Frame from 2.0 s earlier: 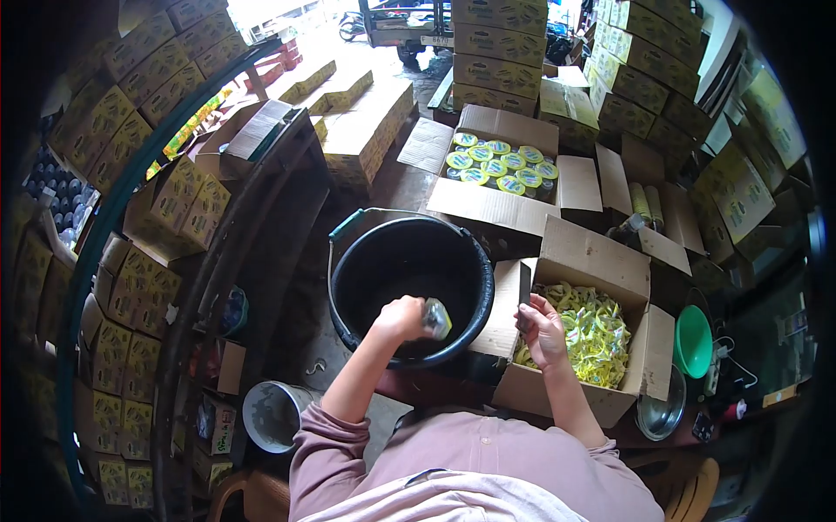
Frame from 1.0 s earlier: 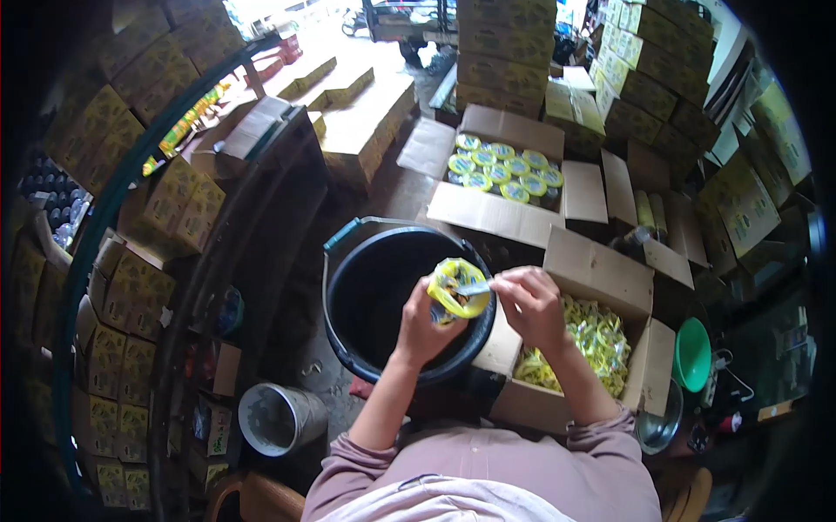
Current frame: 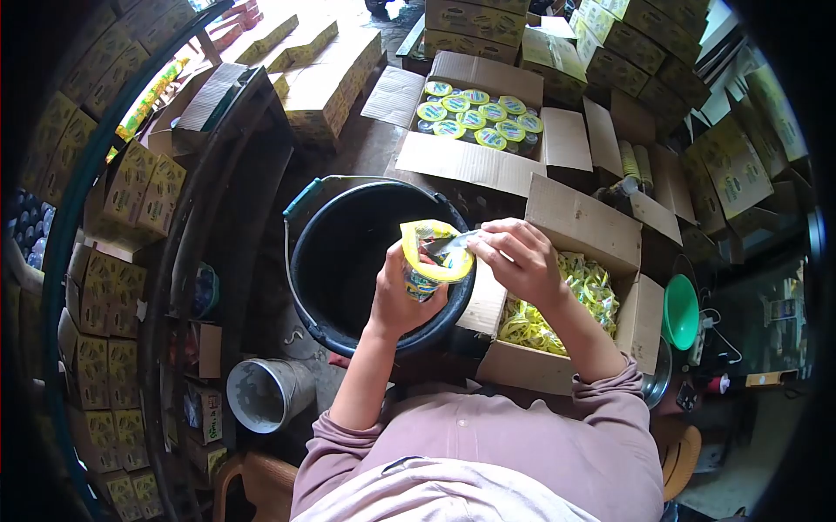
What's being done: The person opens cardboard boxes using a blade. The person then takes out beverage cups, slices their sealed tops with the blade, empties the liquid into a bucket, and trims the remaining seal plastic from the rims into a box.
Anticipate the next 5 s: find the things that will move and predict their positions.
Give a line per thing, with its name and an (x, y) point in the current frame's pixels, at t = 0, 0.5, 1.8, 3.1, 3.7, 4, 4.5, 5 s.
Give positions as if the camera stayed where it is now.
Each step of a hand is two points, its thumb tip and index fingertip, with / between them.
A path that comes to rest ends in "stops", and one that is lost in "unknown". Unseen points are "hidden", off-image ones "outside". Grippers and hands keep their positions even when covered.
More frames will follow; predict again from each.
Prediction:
clear plastic cup with yellow rim: (434, 256) (436, 259) (449, 269) (565, 323) (631, 360) (631, 338) (629, 326) (633, 328)
flat metal blade: (451, 244) (449, 248) (460, 258) (602, 335) (661, 352) (674, 333) (659, 338) (669, 329)
left hand: (446, 282)/(418, 241) (445, 285)/(421, 242) (458, 299)/(438, 241) (561, 347)/(560, 298) (625, 394)/(631, 366) (623, 367)/(635, 326) (623, 353)/(628, 302) (627, 354)/(632, 305)
right hand: (485, 253)/(475, 244) (478, 263)/(471, 250) (482, 259)/(469, 232) (624, 335)/(643, 316) (668, 347)/(690, 337) (680, 343)/(688, 339) (670, 348)/(675, 344) (677, 338)/(683, 336)

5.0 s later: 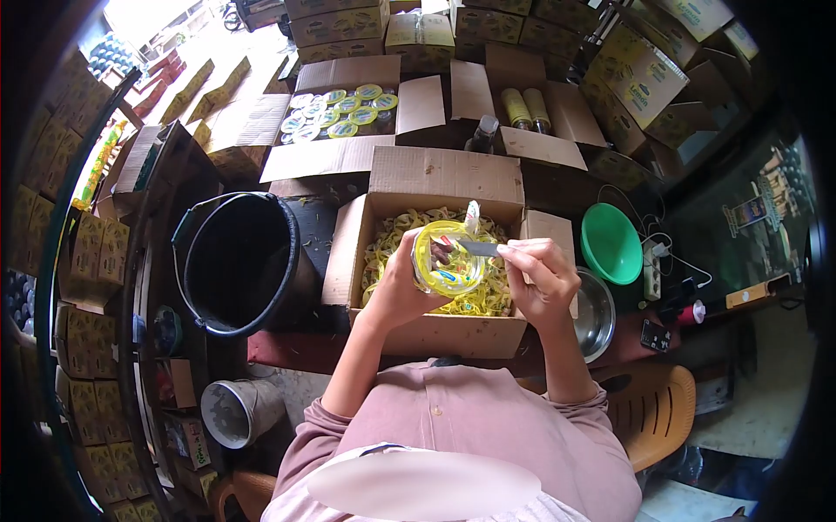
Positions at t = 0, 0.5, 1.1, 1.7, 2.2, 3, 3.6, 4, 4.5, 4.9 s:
clear plastic cup with yellow rim: (448, 260) (450, 265) (463, 271) (462, 259) (468, 261) (462, 251) (469, 251) (471, 262) (463, 258) (452, 252)
flat metal blade: (482, 248) (467, 253) (467, 259) (474, 245) (481, 242) (478, 239) (478, 243) (474, 250) (527, 214) (516, 258)
left hand: (456, 292)/(432, 233) (450, 299)/(433, 235) (459, 312)/(458, 247) (466, 292)/(466, 231) (474, 295)/(471, 248) (453, 282)/(466, 225) (476, 286)/(476, 245) (479, 300)/(489, 251) (475, 299)/(478, 246) (466, 290)/(463, 237)
right hand: (511, 257)/(504, 250) (500, 268)/(492, 249) (491, 264)/(488, 253) (494, 250)/(491, 235) (493, 249)/(488, 237) (495, 248)/(501, 242) (499, 249)/(503, 242) (492, 251)/(490, 241) (517, 225)/(525, 220) (509, 277)/(525, 255)

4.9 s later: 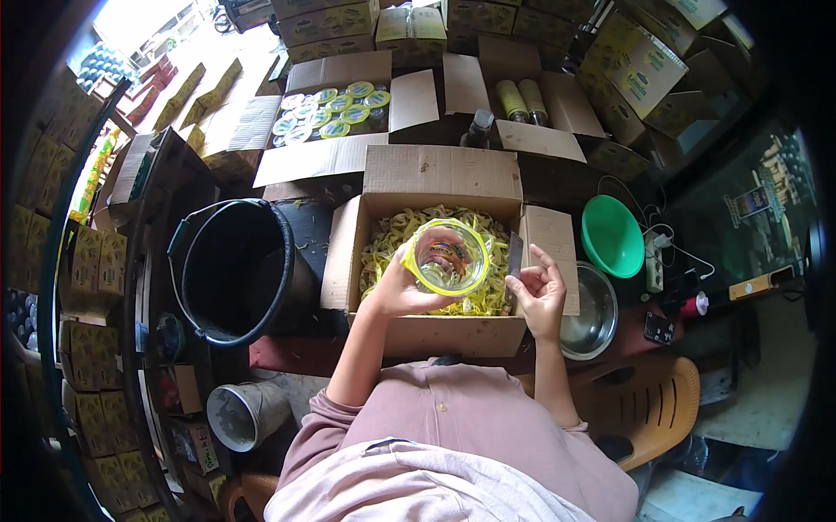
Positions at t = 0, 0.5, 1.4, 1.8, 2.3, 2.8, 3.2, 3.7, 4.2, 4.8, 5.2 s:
clear plastic cup with yellow rim: (447, 258) (452, 265) (431, 257) (429, 239) (385, 212) (404, 205) (392, 209) (394, 211) (413, 221) (402, 221) (375, 260)
flat metal blade: (515, 258) (502, 216) (436, 225) (450, 225) (472, 205) (478, 211) (509, 214) (512, 204) (514, 211) (512, 226) (527, 249)
left hand: (462, 297)/(458, 242) (459, 293)/(451, 240) (444, 273)/(429, 234) (440, 263)/(413, 224) (440, 234)/(366, 198) (458, 233)/(381, 195) (457, 237)/(368, 202) (461, 244)/(375, 205) (460, 252)/(393, 216) (438, 249)/(381, 217) (409, 311)/(360, 253)
right hand: (508, 278)/(524, 255) (510, 248)/(507, 231) (451, 249)/(456, 243) (460, 246)/(467, 242) (483, 240)/(476, 228) (488, 246)/(478, 232) (483, 240)/(504, 214) (475, 245)/(507, 206) (474, 249)/(508, 213) (473, 258)/(508, 224) (493, 304)/(528, 257)

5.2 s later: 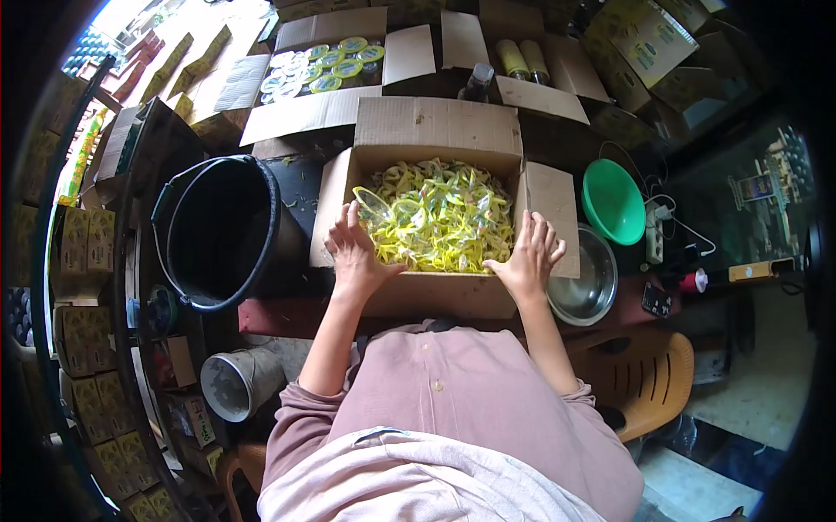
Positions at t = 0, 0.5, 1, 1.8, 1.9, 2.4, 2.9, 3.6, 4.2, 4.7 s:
clear plastic cup with yellow rim: (366, 213) (344, 244) (373, 239) (406, 250) (415, 253) (410, 251) (393, 251) (368, 322) (410, 241) (406, 216)
flat metal blade: (528, 205) (533, 226) (538, 250) (509, 200) (505, 198) (507, 194) (517, 199) (514, 231) (492, 233) (478, 233)
left hand: (402, 267)/(350, 205) (383, 287)/(357, 218) (387, 238)/(369, 216) (421, 281)/(431, 238) (421, 283)/(433, 244) (419, 268)/(437, 239) (393, 257)/(425, 226) (347, 347)/(346, 314) (416, 271)/(397, 224) (431, 249)/(392, 192)
right hand: (491, 261)/(528, 214) (508, 289)/(541, 241) (496, 276)/(536, 241) (462, 239)/(507, 196) (459, 239)/(502, 195) (459, 234)/(505, 192) (471, 229)/(515, 196) (483, 259)/(512, 227) (486, 257)/(506, 233) (470, 253)/(481, 243)

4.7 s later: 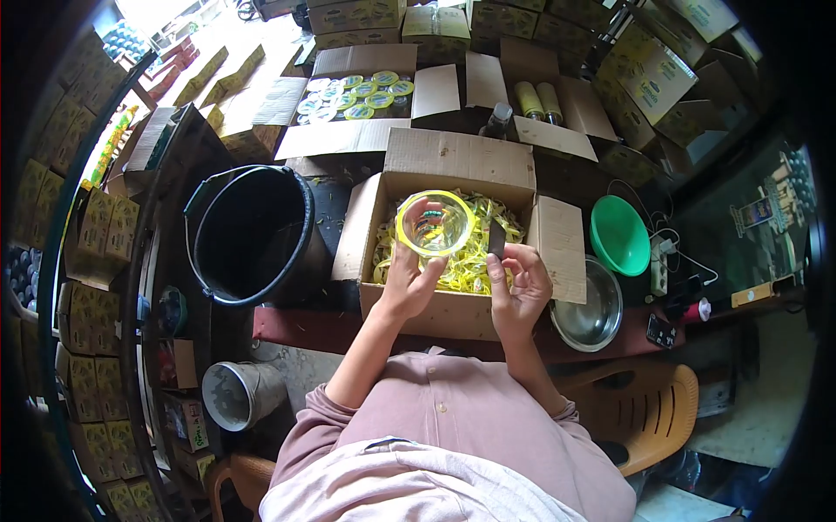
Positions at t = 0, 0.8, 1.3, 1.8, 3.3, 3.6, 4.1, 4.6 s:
clear plastic cup with yellow rim: (435, 226) (430, 202) (427, 204) (427, 210) (428, 207) (437, 212) (437, 212) (442, 218)
flat metal blade: (496, 241) (478, 215) (477, 229) (471, 216) (473, 203) (479, 191) (482, 201) (485, 206)
left hand: (455, 257)/(425, 203) (448, 228)/(404, 185) (442, 234)/(397, 191) (450, 243)/(445, 211) (456, 238)/(399, 202) (462, 245)/(413, 203) (458, 245)/(408, 198) (459, 252)/(413, 198)
right hand: (489, 259)/(499, 250) (476, 233)/(485, 220) (473, 244)/(483, 234) (469, 233)/(478, 225) (471, 226)/(478, 214) (476, 216)/(483, 204) (479, 221)/(487, 212) (484, 227)/(491, 216)

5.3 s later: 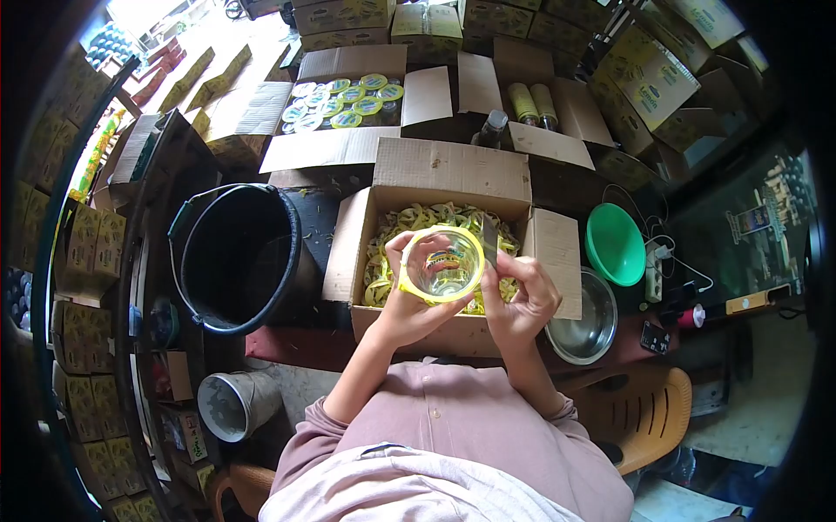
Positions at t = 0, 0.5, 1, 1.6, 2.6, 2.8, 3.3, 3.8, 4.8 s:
flat metal blade: (490, 241) (487, 243) (484, 238) (489, 247) (482, 262) (480, 261) (489, 251) (476, 253) (486, 253)
left hand: (470, 298)/(440, 234) (469, 301)/(445, 240) (464, 291)/(434, 225) (463, 297)/(454, 248) (463, 294)/(436, 231) (463, 293)/(436, 230) (463, 302)/(435, 237) (454, 302)/(429, 238) (450, 295)/(431, 231)
right hand: (485, 267)/(495, 257) (486, 269)/(493, 257) (482, 263)/(491, 252) (482, 271)/(492, 263) (475, 283)/(486, 277) (473, 284)/(484, 278) (478, 277)/(488, 272) (472, 283)/(482, 276) (479, 278)/(490, 275)

